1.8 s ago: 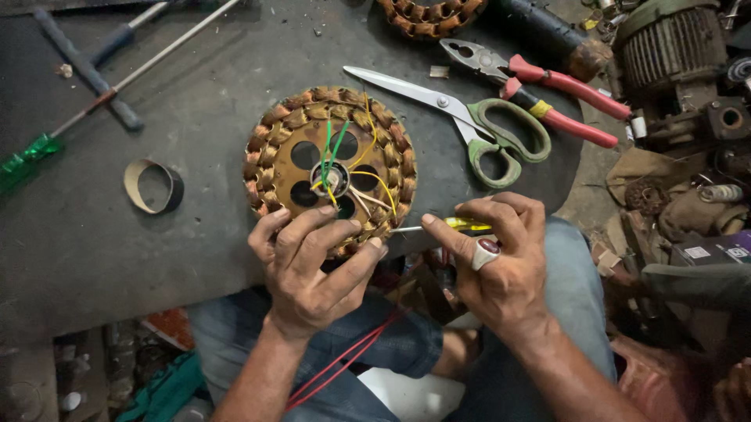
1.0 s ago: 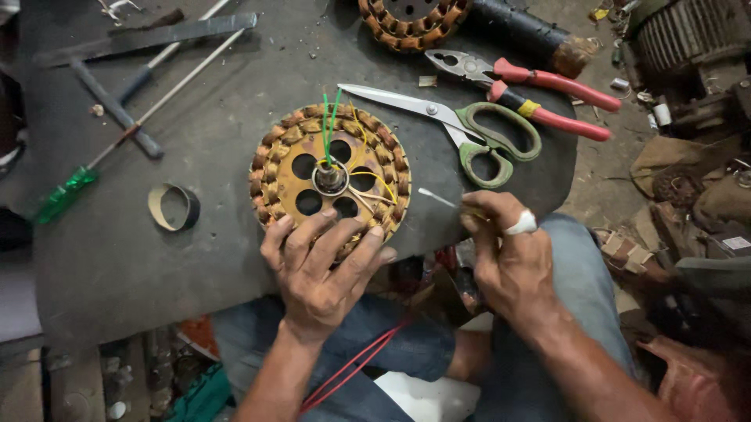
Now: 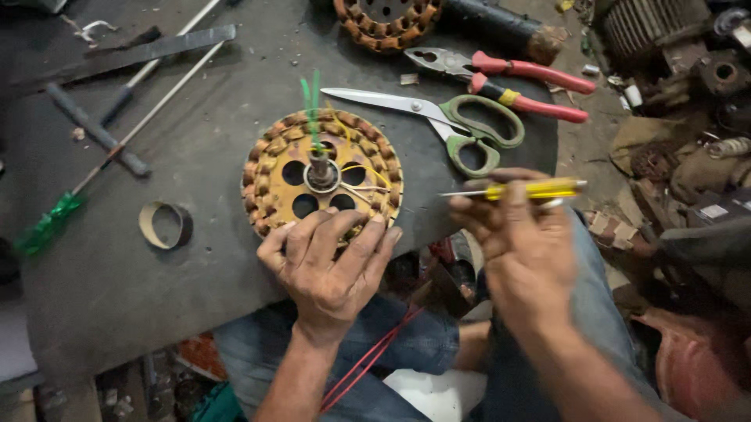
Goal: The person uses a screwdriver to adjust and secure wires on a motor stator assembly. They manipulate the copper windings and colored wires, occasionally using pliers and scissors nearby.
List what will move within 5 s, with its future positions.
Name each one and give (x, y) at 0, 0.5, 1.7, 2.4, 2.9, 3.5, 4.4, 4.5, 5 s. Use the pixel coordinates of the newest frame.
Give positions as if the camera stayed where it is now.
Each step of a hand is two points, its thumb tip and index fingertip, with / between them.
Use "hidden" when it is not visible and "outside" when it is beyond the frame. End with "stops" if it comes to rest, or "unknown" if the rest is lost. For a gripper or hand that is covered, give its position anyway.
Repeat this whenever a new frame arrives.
copper-wound stator with green and yellow leads: (322, 183) (320, 177) (290, 190) (339, 204) (322, 179) stops
yellow-handled screwdriver: (516, 191) (505, 188) (403, 131) (392, 129) (383, 127) stops
small brown blade: hidden hidden outside hidden hidden (456, 204) (395, 222) (400, 222) (398, 216)
left hand: (392, 233)/(378, 225) (388, 233)/(376, 223) (356, 259)/(340, 246) (378, 264)/(379, 247) (383, 240)/(372, 230) (387, 243)/(378, 236) (381, 245)/(378, 235) stops
right hand: (514, 190)/(503, 177) (494, 190)/(494, 171) (400, 162)/(390, 132) outside (420, 36)/(418, 19) (453, 218)/(456, 204) (415, 250)/(394, 226) (416, 247)/(395, 226) (409, 238)/(397, 222)

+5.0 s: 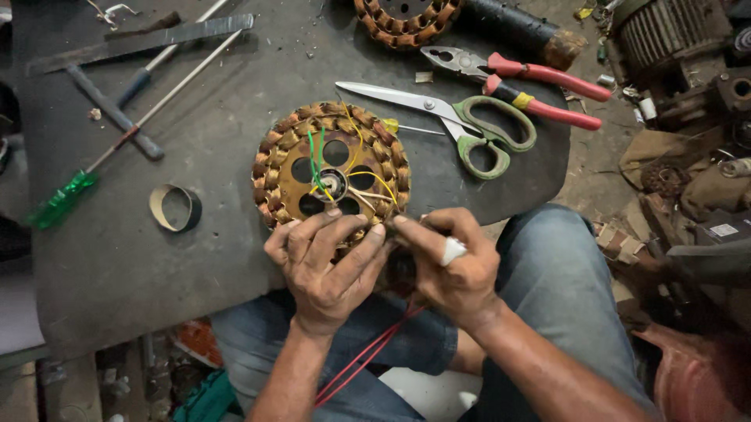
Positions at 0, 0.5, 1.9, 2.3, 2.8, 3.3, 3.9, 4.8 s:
small brown blade: (402, 216) (396, 219) (399, 224) (459, 158) (377, 71) stops
pair of red wire leads: (366, 354) (366, 354) (366, 354) (366, 354) (366, 346) (326, 363) (296, 344) (418, 323)
left hand: (385, 242)/(380, 232) (385, 243)/(379, 234) (382, 246)/(376, 237) (386, 246)/(375, 238) (385, 391)/(368, 395) (288, 387)/(314, 369) (403, 403)/(395, 374) (351, 309)/(341, 289)
right hand: (412, 236)/(401, 219) (407, 241)/(401, 226) (399, 245)/(397, 232) (468, 170)/(460, 156) (432, 261)/(417, 249) (372, 389)/(351, 378) outside/(286, 418) (509, 302)/(501, 266)

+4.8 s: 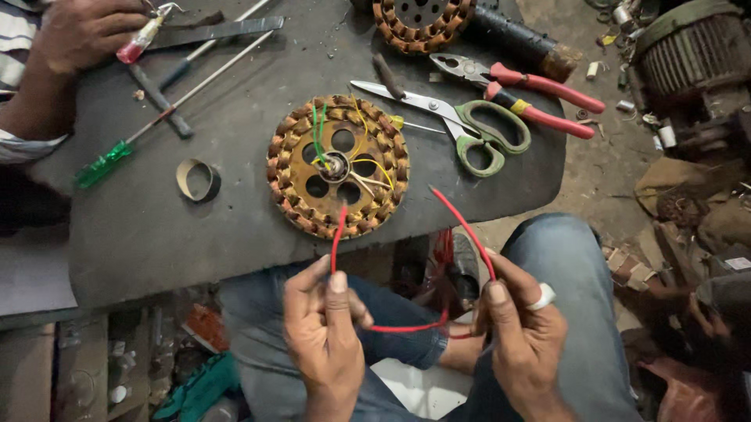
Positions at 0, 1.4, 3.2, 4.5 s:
yellow-handled screwdriver: (400, 122) (400, 122) (400, 122) (483, 220)
pair of red wire leads: (411, 316) (412, 321) hidden (363, 344)
left hand: (344, 281)/(338, 264) (359, 260)/(353, 253) (195, 361)/(165, 353) (393, 226)/(392, 223)
right hand: (494, 293)/(490, 259) (478, 281)/(476, 261) (309, 400)/(309, 404) (449, 219)/(462, 205)

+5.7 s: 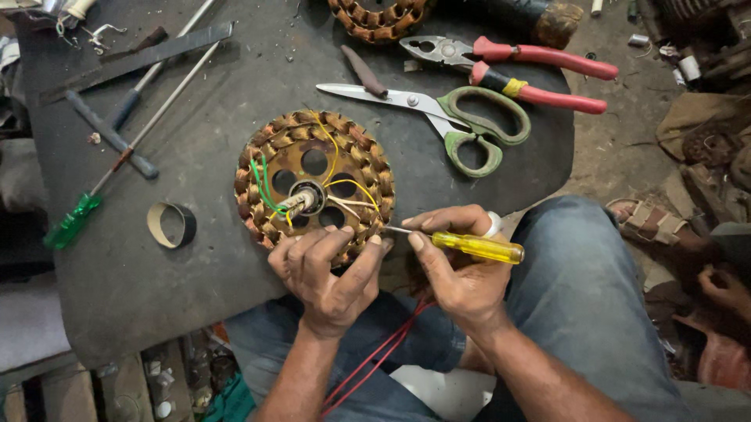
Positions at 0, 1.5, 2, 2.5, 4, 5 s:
copper-wound stator with green and yellow leads: (316, 189) (311, 186) (308, 184) (306, 185) (303, 181) (302, 180)
yellow-handled screwdriver: (455, 241) (448, 245) (452, 228) (457, 193) (446, 200) (447, 201)
left hand: (383, 243)/(378, 246) (384, 241)/(354, 250) (379, 238)/(322, 233) (373, 238)/(309, 236) (370, 234)/(302, 230) (367, 231)/(299, 228)
right hand: (415, 238)/(431, 227) (410, 241)/(420, 233) (413, 226)/(427, 216) (413, 202)/(428, 188) (406, 210)/(416, 196) (401, 211)/(417, 197)

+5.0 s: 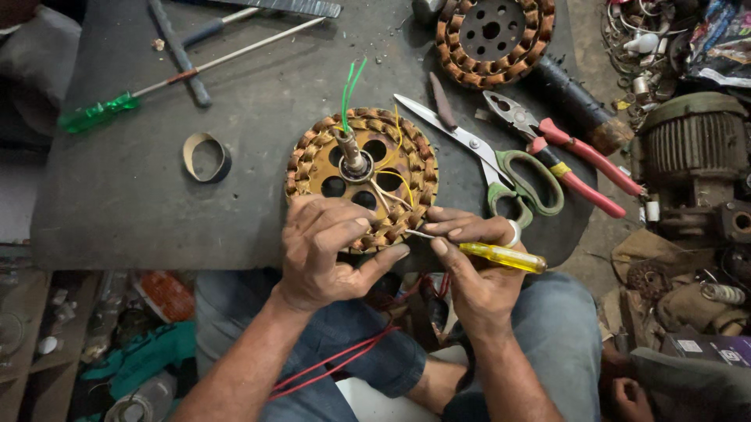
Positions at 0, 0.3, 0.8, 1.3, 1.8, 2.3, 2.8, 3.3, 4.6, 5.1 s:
left hand: (404, 250)/(359, 225) (405, 250)/(361, 227) (406, 253)/(362, 227) (407, 253)/(363, 228) (406, 253)/(363, 228) (406, 252)/(367, 227) (404, 251)/(369, 227) (400, 250)/(379, 241) (400, 248)/(375, 244) (399, 249)/(374, 247)

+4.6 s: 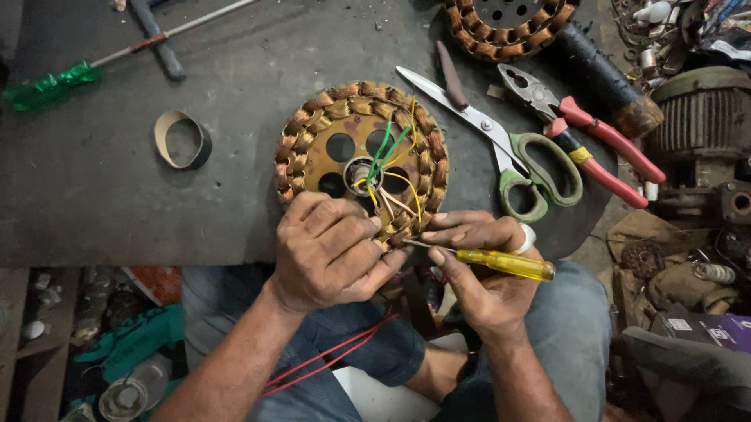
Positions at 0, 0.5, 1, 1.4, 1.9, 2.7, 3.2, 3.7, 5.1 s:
yellow-handled screwdriver: (479, 257) (477, 259) (477, 261) (491, 241) (499, 206) (486, 213) (483, 212) (479, 212) (488, 213)
right hand: (435, 250)/(462, 244) (433, 251)/(460, 243) (430, 252)/(459, 245) (447, 235)/(486, 215) (464, 214)/(577, 165) (456, 221)/(539, 170) (452, 222)/(534, 172) (451, 223)/(532, 170) (457, 223)/(543, 166)

